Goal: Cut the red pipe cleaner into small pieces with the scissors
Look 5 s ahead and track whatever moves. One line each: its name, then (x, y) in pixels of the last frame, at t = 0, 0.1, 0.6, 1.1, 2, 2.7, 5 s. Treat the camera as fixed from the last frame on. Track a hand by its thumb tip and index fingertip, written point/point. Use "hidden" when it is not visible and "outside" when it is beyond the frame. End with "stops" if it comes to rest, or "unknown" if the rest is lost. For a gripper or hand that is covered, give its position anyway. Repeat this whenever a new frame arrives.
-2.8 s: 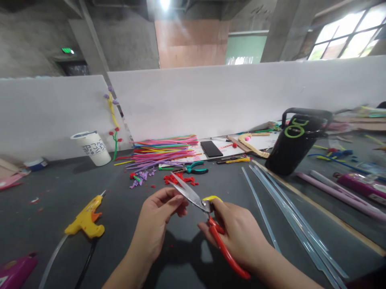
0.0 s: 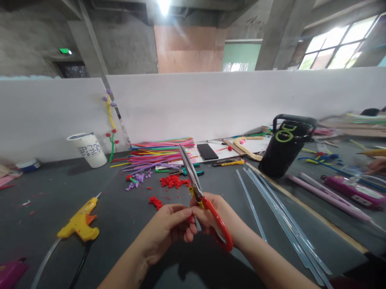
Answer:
red and yellow handled scissors: (202, 197) (202, 195) (203, 194) (209, 188) (211, 195) (216, 186) (231, 188)
short red pipe cleaner piece: (192, 217) (192, 215) (191, 211) (167, 195) hidden hidden hidden
left hand: (192, 211)/(194, 223) (192, 215)/(191, 225) (191, 216)/(192, 216) (166, 199)/(165, 205) (159, 197)/(155, 207) (189, 222)/(175, 200) outside
right hand: (191, 212)/(194, 214) (190, 208)/(193, 210) (193, 206)/(196, 209) (198, 193)/(208, 203) (200, 207)/(208, 211) (203, 193)/(212, 201) (219, 193)/(224, 201)

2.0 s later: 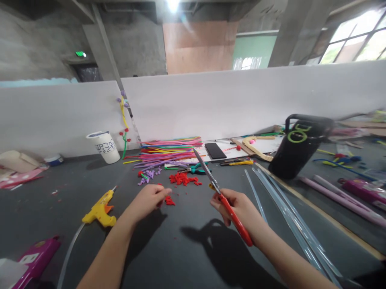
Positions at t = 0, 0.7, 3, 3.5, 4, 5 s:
red and yellow handled scissors: (220, 193) (225, 185) (240, 187) (239, 192) (235, 193) (223, 178)
left hand: (170, 193)/(166, 202) (198, 217)/(184, 197) outside (158, 215)/(150, 198) outside/(265, 279) (159, 181)/(157, 178)
right hand: (209, 204)/(217, 208) (212, 191)/(220, 199) (227, 192)/(232, 199) (227, 199)/(232, 205) (223, 198)/(228, 205) (223, 185)/(226, 190)

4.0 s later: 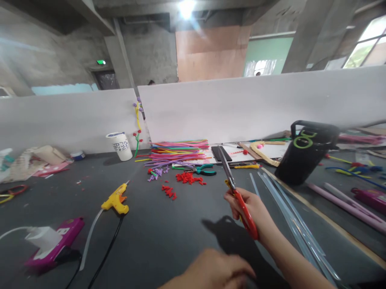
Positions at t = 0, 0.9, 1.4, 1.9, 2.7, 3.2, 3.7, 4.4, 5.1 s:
red and yellow handled scissors: (235, 190) (226, 177) (226, 177) (224, 179) (224, 180) (221, 179) (224, 178) (223, 177) (207, 189)
short red pipe cleaner piece: hidden hidden hidden hidden hidden hidden hidden (203, 183) (201, 199)
left hand: (241, 277)/(259, 267) (166, 177)/(165, 175) (168, 177)/(167, 175) unknown
right hand: (224, 194)/(229, 201) (226, 184)/(228, 189) (225, 182)/(227, 188) (225, 185)/(226, 190) (224, 185)/(227, 191) (221, 185)/(222, 189) (224, 184)/(225, 189) (224, 183)/(226, 188) (203, 198)/(203, 202)

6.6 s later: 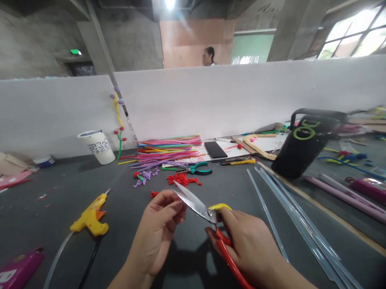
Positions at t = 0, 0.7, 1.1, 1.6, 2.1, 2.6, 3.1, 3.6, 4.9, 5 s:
red and yellow handled scissors: (214, 218) (208, 218) (206, 216) (205, 217) (205, 218) (208, 215) (213, 200) (208, 206) (211, 219) (210, 219)
short red pipe cleaner piece: (182, 197) (175, 194) (173, 193) (173, 193) (172, 191) (175, 193) (201, 221) (202, 218) (183, 204) (181, 201)
left hand: (182, 203)/(180, 200) (178, 200)/(178, 198) (177, 198)/(175, 196) (175, 198)/(175, 195) (175, 197)/(173, 198) (177, 200)/(175, 196) (202, 228)/(201, 225) (205, 227)/(205, 225) (182, 203)/(183, 205) (182, 202)/(182, 205)
right hand: (212, 231)/(219, 228) (208, 228)/(216, 228) (205, 227)/(214, 224) (204, 227)/(213, 226) (204, 226)/(214, 228) (205, 224)/(217, 232) (201, 214)/(205, 218) (208, 222)/(210, 221) (208, 234)/(218, 228) (206, 233)/(218, 229)

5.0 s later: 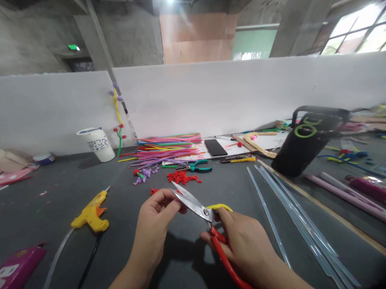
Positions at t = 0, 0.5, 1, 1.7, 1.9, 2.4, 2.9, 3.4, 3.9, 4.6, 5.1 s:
red and yellow handled scissors: (209, 216) (208, 216) (207, 217) (207, 215) (216, 212) (216, 201) (217, 194) (209, 200) (207, 211) (209, 214) (208, 214)
short red pipe cleaner piece: (181, 198) (176, 191) (176, 190) (175, 194) (188, 200) (206, 224) (206, 215) (204, 219) (180, 197) (178, 194) (177, 192)
left hand: (182, 200)/(182, 202) (179, 198)/(180, 200) (178, 197)/(180, 200) (179, 197)/(180, 196) (190, 204)/(192, 205) (208, 228)/(208, 231) (207, 231)/(203, 243) (207, 226)/(207, 226) (180, 195)/(181, 198) stops
right hand: (206, 230)/(217, 226) (202, 232)/(215, 228) (201, 232)/(215, 228) (206, 227)/(220, 229) (210, 222)/(219, 230) (206, 218)/(210, 221) (209, 211)/(211, 215) (209, 218)/(210, 217) (203, 231)/(211, 218) (205, 230)/(216, 223) (203, 229)/(216, 224)

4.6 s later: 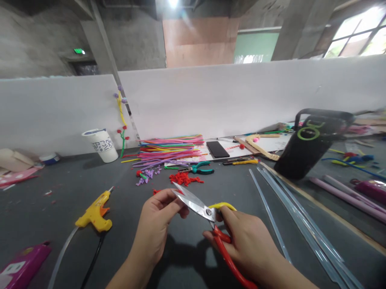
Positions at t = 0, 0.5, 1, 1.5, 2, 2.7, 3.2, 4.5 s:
red and yellow handled scissors: (212, 216) (211, 215) (211, 215) (222, 201) (217, 198) (220, 192) (211, 198) (210, 214)
short red pipe cleaner piece: (181, 194) (180, 193) (180, 195) (195, 206) (206, 221) (209, 211) (203, 215) (181, 193)
left hand: (185, 198)/(186, 199) (185, 198)/(186, 200) (184, 199)/(185, 199) (199, 211)/(197, 214) (208, 222)/(209, 230) (210, 236)/(205, 235) (206, 219)/(203, 219) (184, 199)/(185, 201)
right hand: (208, 231)/(218, 225) (206, 230)/(219, 225) (206, 230)/(219, 227) (211, 211)/(214, 218) (206, 214)/(208, 219) (212, 206)/(211, 209) (206, 212)/(207, 213) (208, 225)/(217, 222)

